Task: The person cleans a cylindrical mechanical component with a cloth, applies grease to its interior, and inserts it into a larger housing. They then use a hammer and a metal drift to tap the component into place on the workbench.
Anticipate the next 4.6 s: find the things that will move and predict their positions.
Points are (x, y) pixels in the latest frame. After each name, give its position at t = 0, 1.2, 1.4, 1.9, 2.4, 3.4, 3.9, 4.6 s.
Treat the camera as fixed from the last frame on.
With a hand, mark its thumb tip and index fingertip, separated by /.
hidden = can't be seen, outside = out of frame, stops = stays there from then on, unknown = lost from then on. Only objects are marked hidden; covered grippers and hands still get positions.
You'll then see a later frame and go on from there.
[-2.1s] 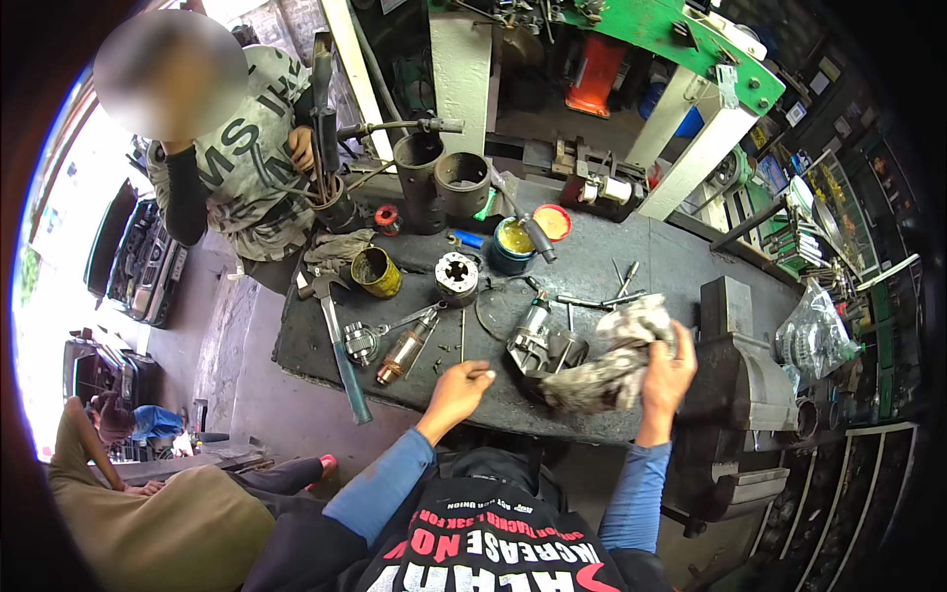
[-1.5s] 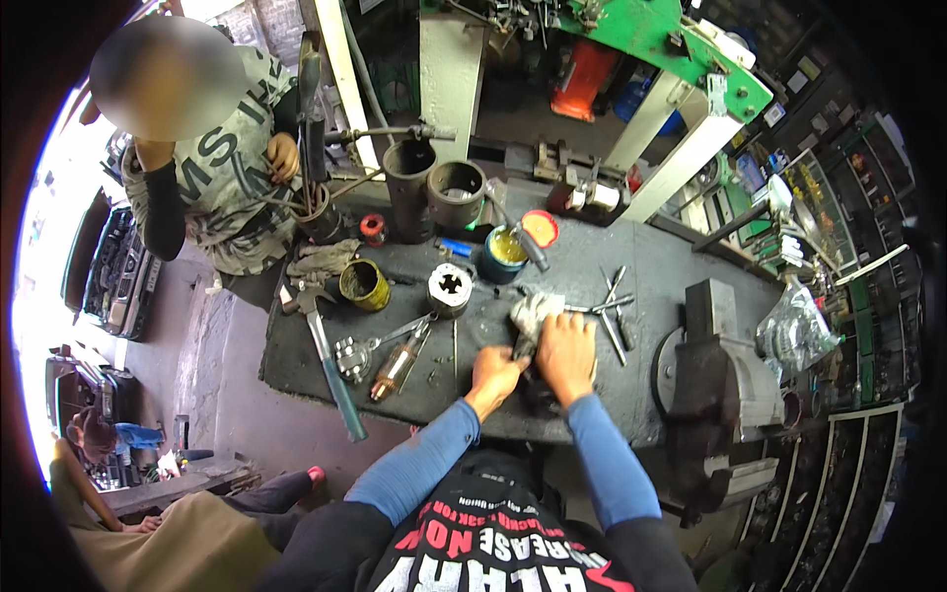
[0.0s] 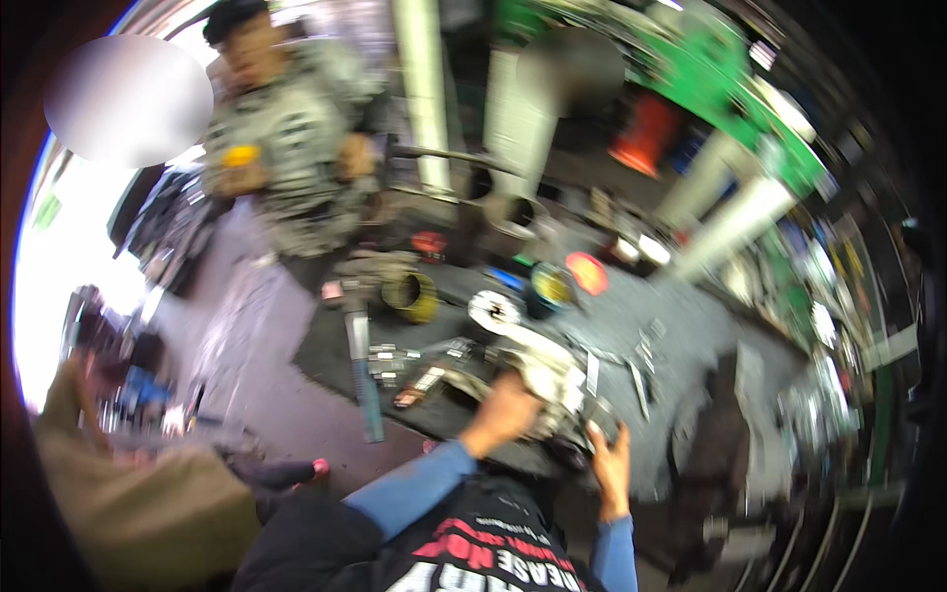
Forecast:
dirty white rag: (539, 373) (594, 369) (589, 358) (599, 374) (600, 337) (596, 421) (583, 409) (578, 415)
starter motor housing with solenoid: (570, 422) (574, 426) (579, 420) (573, 434) (580, 431) (606, 429) (595, 422) (592, 432)
left hand: (539, 399)/(542, 387) (580, 360)/(601, 362) (576, 347)/(598, 356) (570, 353)/(595, 360) (579, 344)/(600, 347) (600, 440)/(583, 390) (581, 419)/(562, 373) (584, 423)/(565, 378)
right hand: (592, 427)/(620, 421) (593, 433)/(618, 398) (597, 432)/(618, 405) (595, 449)/(596, 426) (609, 445)/(592, 439) (620, 445)/(620, 426) (601, 433)/(609, 408) (600, 436)/(604, 414)

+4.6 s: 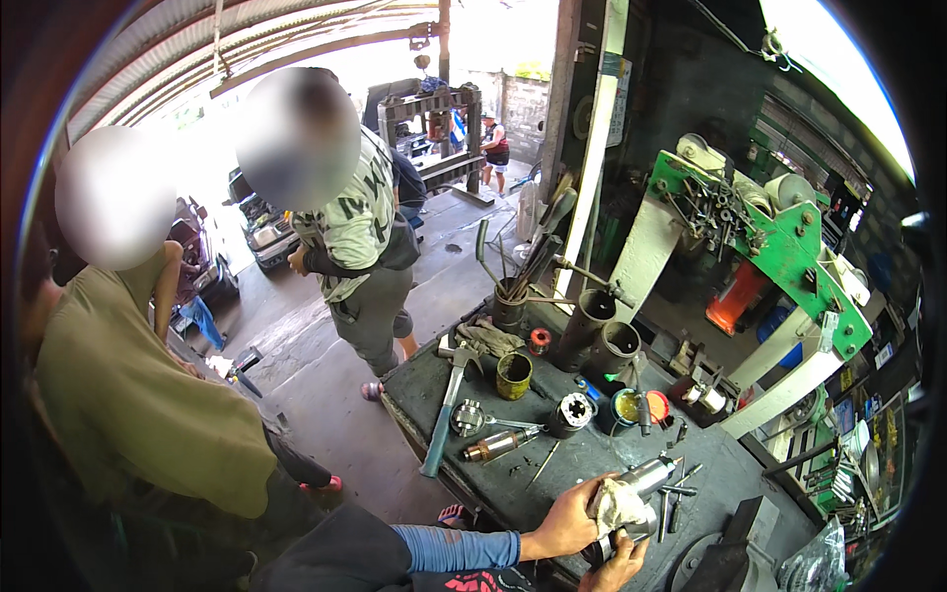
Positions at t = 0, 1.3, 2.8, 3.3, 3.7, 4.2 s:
dirty white rag: (616, 506) (618, 462) hidden hidden (605, 450) (618, 475)
starter motor housing with solenoid: (624, 518) (611, 515) (609, 510) (604, 503) (579, 504) (567, 514)
left hand: (618, 514)/(616, 474) (607, 458)/(632, 468) (612, 500)/(622, 500) (586, 492)/(603, 497) (553, 493)/(569, 495) (539, 491)/(563, 494)
right hand: (624, 533)/(633, 518) (636, 528)/(632, 515) (638, 538)/(635, 524) (659, 536)/(658, 523) (633, 501)/(634, 483) (648, 507)/(634, 506)

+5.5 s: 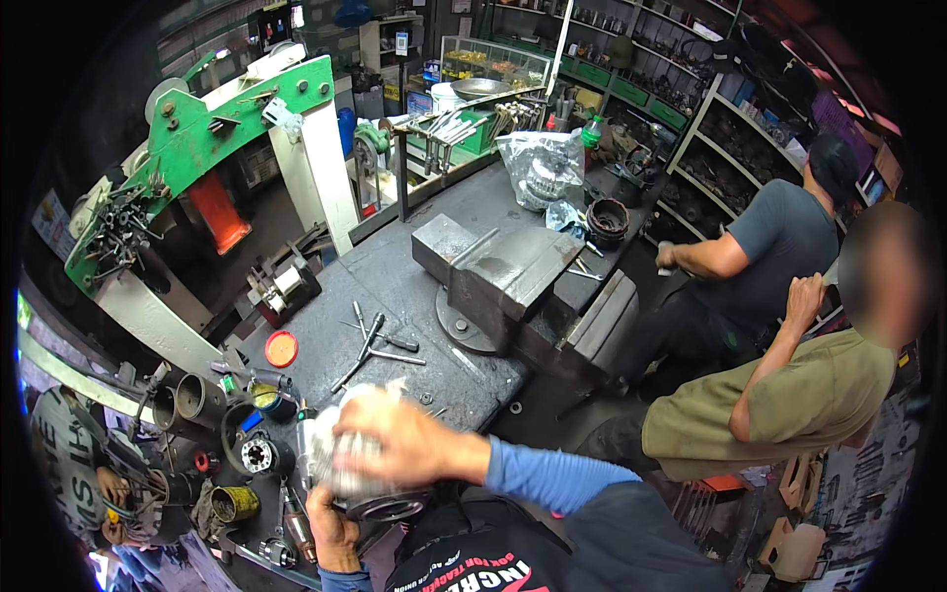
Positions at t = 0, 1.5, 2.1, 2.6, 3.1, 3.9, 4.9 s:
dirty white rag: (355, 437) (393, 414) (405, 330) (458, 392) (455, 414) (388, 419) (418, 423)
starter motor housing with solenoid: (370, 481) (330, 415) (341, 398) (409, 425) (394, 459) (352, 464) (379, 483)
left hand: (329, 480)/(330, 456) (298, 417)/(318, 393) (347, 375)/(358, 355) (346, 409)/(336, 384) (359, 449)/(333, 418) (323, 464)/(341, 447) (338, 492)/(354, 482)
right hand: (347, 461)/(345, 431) (400, 447)/(391, 394) (435, 402)/(438, 365) (444, 411)/(438, 386) (449, 423)/(429, 407) (416, 476)/(384, 452) (448, 446)/(428, 435)

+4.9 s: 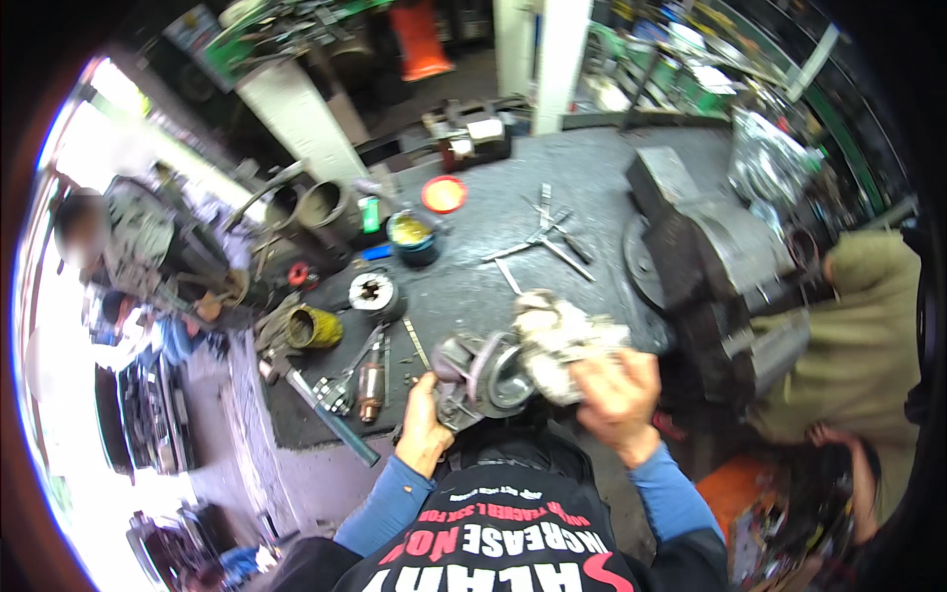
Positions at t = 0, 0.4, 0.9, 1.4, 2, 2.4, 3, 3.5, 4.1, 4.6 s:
dirty white rag: (562, 340) (605, 291) stops
starter motor housing with solenoid: (481, 377) (511, 382) (492, 365) (483, 337) (482, 320) (482, 319) (482, 319) (509, 330) (393, 233) (472, 298)
dark metal cylindrical cup: hidden hidden hidden hidden hidden hidden hidden (632, 427) (546, 408) hidden
left hand: (433, 368)/(454, 364) (456, 374)/(470, 374) (441, 350)/(458, 356) (442, 375)/(414, 343) (448, 357)/(439, 321) unknown
right hand: (591, 384)/(581, 364) (587, 357)/(601, 308) (480, 411)/(540, 330) (468, 375)/(526, 304) (580, 417)/(580, 410) (606, 319)/(600, 329) (602, 327)/(600, 329) (633, 437)/(629, 445) (568, 429)/(566, 451) (512, 333)/(510, 356)

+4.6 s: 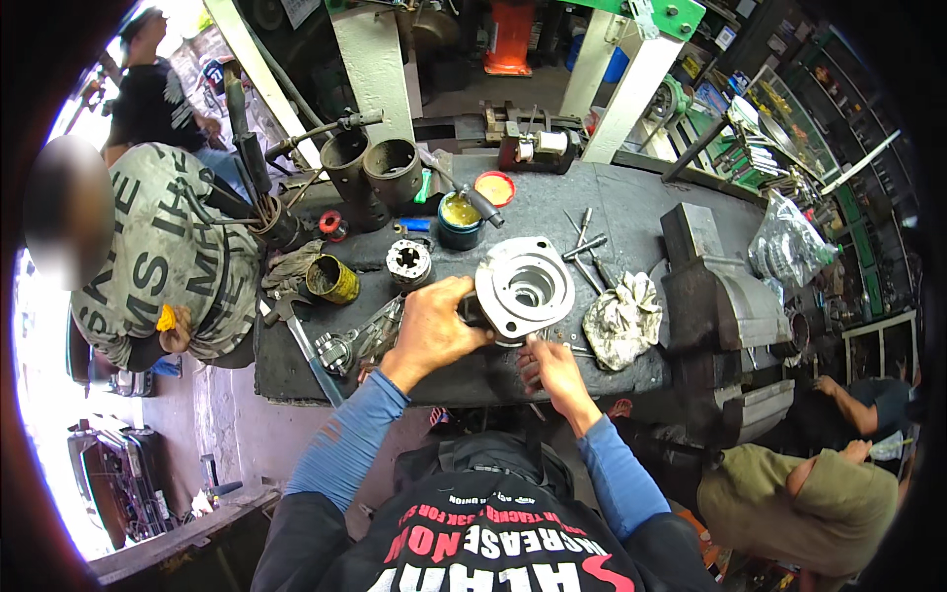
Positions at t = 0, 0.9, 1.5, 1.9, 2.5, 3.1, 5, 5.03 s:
dirty white rag: (623, 320) (624, 321) (672, 308) (743, 334) (635, 332) (669, 344) (624, 349) (620, 345)
starter motor housing with solenoid: (518, 292) (513, 316) stops
cylindrical pinion gear drive: (334, 352) (334, 352) (337, 350) (295, 345) (427, 348) (635, 345) (582, 300) (581, 299)
left hand: (494, 329)/(481, 292) (469, 391)/(459, 373) (351, 351)/(318, 348) (321, 339)/(295, 325) (630, 360)/(642, 274) (634, 373)/(653, 293) (590, 335)/(564, 239) (588, 332)/(563, 238)
right hand: (533, 336)/(522, 358) (641, 335)/(656, 316) (725, 305)/(715, 301) (801, 358)/(802, 336) (637, 315)/(644, 297) (682, 292)/(668, 304) (628, 315)/(628, 293) (624, 317)/(624, 294)

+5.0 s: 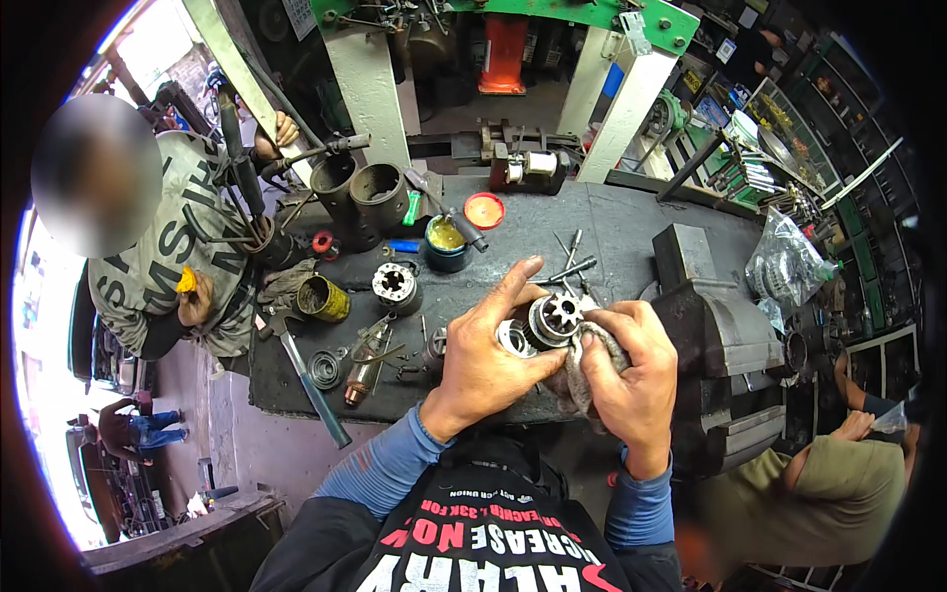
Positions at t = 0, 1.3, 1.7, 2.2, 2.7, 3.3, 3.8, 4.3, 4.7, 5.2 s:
dirty white rag: (589, 367) (554, 366) (591, 345) (548, 318) (572, 318) (548, 371) (595, 336) (610, 364) (580, 344) (580, 344)
cylindrical pinion gear drive: (555, 318) hidden (553, 340) (531, 343) (520, 326) (529, 292) (536, 300) (549, 334) (499, 378) (374, 403)
left hand: (560, 352)/(535, 257) (549, 341)/(554, 264) (534, 352)/(553, 261) (528, 359)/(519, 260) (542, 353)/(504, 251) (538, 317)/(502, 239) (555, 333)/(523, 257) (570, 365)/(534, 295) (457, 360)/(507, 360) (324, 409)/(393, 378)
right hand: (595, 338)/(596, 315) (553, 313)/(571, 301) (598, 335)/(585, 302) (574, 331)/(548, 317) (580, 315)/(567, 295) (574, 336)/(575, 321) (622, 325)/(643, 296) (535, 356)/(574, 315) (496, 402)/(508, 342) (477, 230)/(496, 211)

